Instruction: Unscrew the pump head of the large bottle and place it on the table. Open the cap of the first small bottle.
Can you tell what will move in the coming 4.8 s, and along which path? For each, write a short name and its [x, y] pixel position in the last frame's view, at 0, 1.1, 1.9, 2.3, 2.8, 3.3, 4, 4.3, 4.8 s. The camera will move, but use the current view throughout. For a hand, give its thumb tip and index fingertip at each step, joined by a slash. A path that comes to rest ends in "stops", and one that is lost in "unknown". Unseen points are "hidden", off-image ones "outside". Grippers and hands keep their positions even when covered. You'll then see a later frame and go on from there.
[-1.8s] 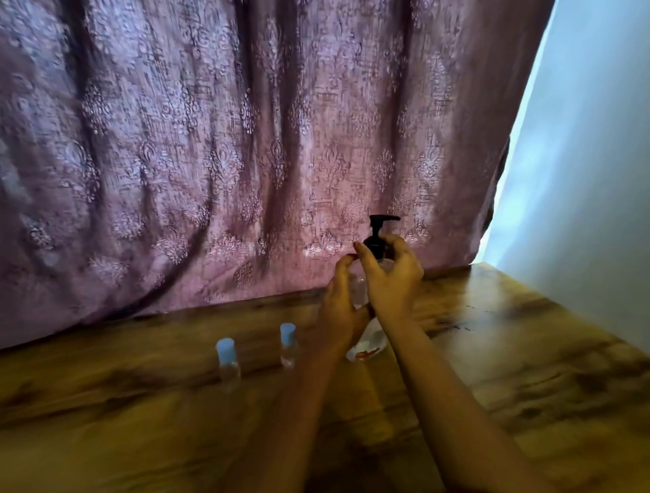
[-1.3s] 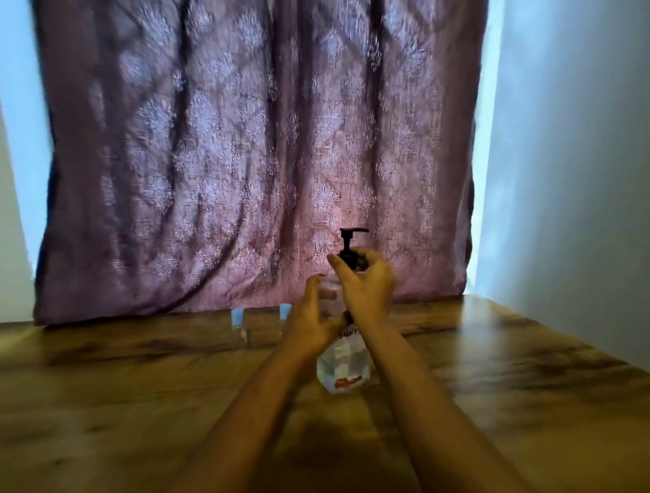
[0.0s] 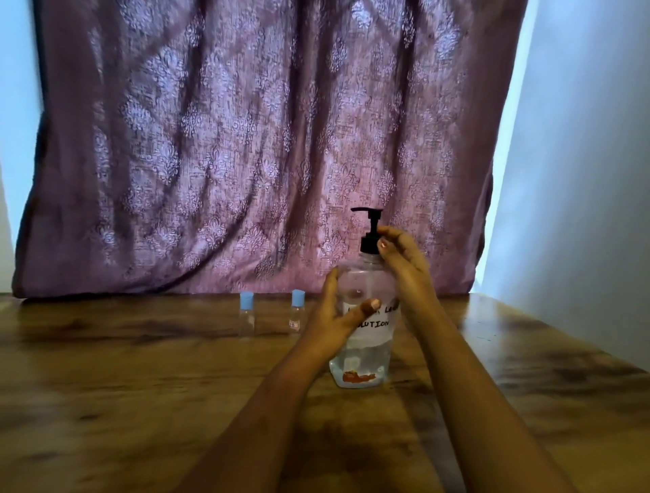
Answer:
large clear labeled bottle: [364, 322] [364, 324] [366, 322] [372, 323] [383, 323] [378, 322] [374, 302] stops
black pump head with tube: [372, 238] [373, 238] [376, 229] [382, 226] [507, 118] [507, 231] [445, 360] [442, 362] [436, 365]
left hand: [380, 304]/[359, 268] [381, 304]/[353, 265] [381, 305]/[345, 260] [391, 299]/[345, 261] [399, 305]/[349, 270] [392, 310]/[351, 279] [335, 343]/[324, 302] [288, 330]/[283, 322] [280, 322]/[282, 307]
right hand: [376, 242]/[374, 229] [375, 240]/[379, 223] [374, 237]/[374, 222] [370, 230]/[381, 211] [487, 126]/[508, 101] [479, 234]/[501, 222] [436, 362]/[446, 359] [409, 299]/[423, 286] [289, 304]/[296, 274]

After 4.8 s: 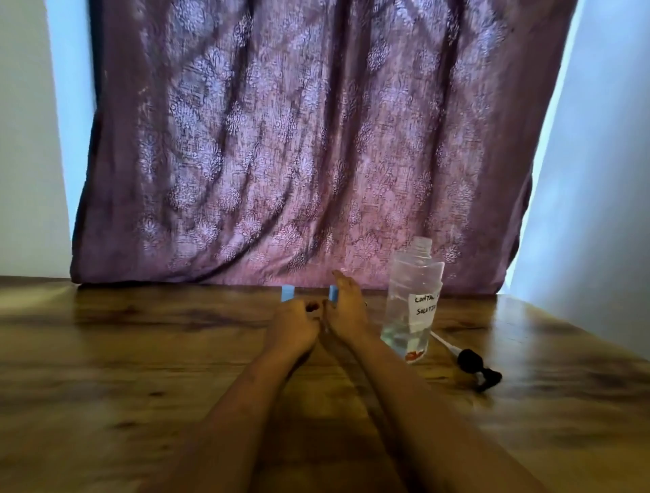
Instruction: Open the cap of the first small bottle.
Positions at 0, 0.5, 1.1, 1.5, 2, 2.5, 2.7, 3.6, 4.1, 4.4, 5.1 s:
small clear bottle: [330, 314] [331, 334] [344, 339] [345, 339] [344, 339] [343, 337] [344, 338] [344, 336] [344, 339] [344, 335] [327, 330]
small blue cap: [333, 293] [333, 307] [347, 311] [349, 311] [349, 311] [348, 309] [348, 312] [348, 309] [349, 312] [365, 307] [358, 352]
left hand: [320, 315]/[320, 301] [334, 335]/[334, 314] [348, 343]/[352, 327] [348, 344]/[354, 326] [349, 343]/[353, 332] [348, 341]/[355, 331] [349, 341]/[354, 332] [344, 344]/[346, 322] [346, 344]/[348, 327] [350, 341]/[346, 326] [331, 337]/[330, 324]
right hand: [327, 298]/[333, 269] [323, 316]/[326, 305] [339, 316]/[341, 306] [337, 314]/[338, 292] [339, 315]/[339, 289] [342, 311]/[335, 291] [337, 313]/[339, 301] [334, 311]/[338, 294] [341, 316]/[340, 302] [353, 312]/[347, 291] [354, 360]/[363, 348]

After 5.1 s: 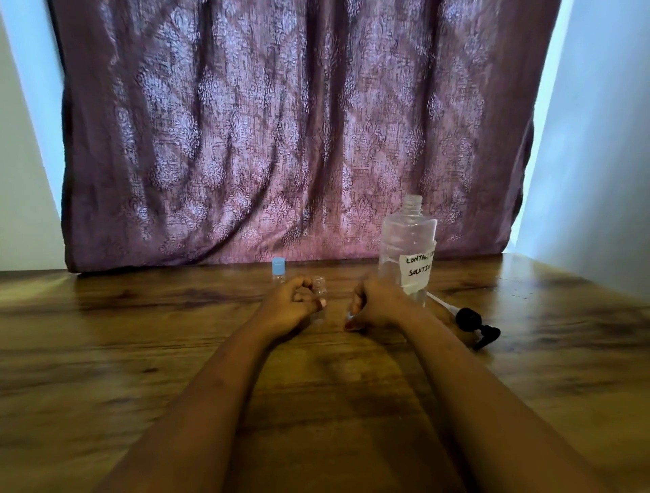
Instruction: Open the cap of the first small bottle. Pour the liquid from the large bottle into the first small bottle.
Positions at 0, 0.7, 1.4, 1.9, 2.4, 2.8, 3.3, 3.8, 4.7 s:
large clear labeled bottle: [406, 259] [406, 259] [396, 274] [398, 278] [393, 278] [396, 276] [396, 275] [395, 270] [396, 269]
left hand: [323, 305]/[321, 293] [332, 307]/[325, 295] [332, 305]/[325, 279] [328, 303]/[327, 277] [336, 291]/[331, 277] stops
right hand: [347, 326]/[355, 314] [380, 243]/[445, 203] [376, 291]/[381, 233] [384, 296]/[376, 240] [384, 293]/[369, 241] [386, 290]/[369, 239] [390, 287]/[369, 237] [386, 286]/[365, 236] [388, 282]/[363, 232]

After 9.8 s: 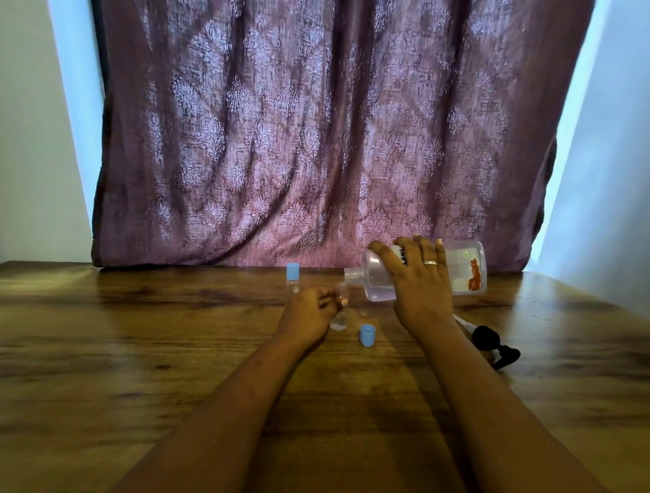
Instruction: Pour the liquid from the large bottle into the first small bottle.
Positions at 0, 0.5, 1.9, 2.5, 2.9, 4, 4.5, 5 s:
left hand: [345, 300]/[344, 294] [344, 299]/[345, 294] [346, 302]/[344, 294] [344, 319]/[336, 286] stops

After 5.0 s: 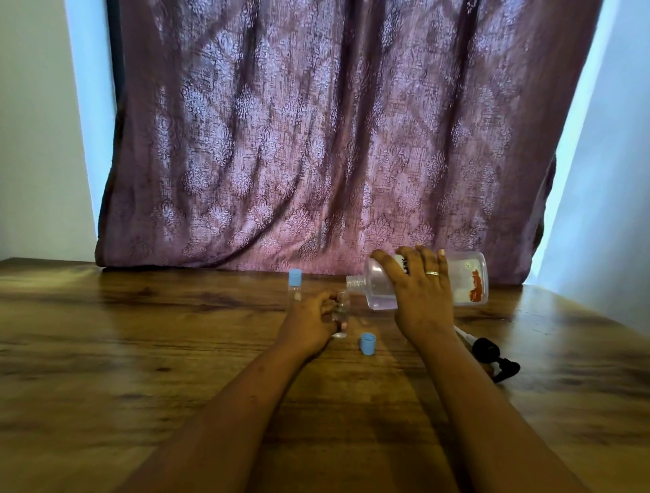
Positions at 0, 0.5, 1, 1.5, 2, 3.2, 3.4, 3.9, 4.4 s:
right hand: [405, 296]/[376, 246] [406, 295]/[377, 247] [404, 295]/[377, 247] [403, 296]/[377, 247] [404, 295]/[377, 246] [406, 296]/[376, 246] [406, 294]/[377, 245] [407, 295]/[378, 245] [396, 287]/[415, 227]

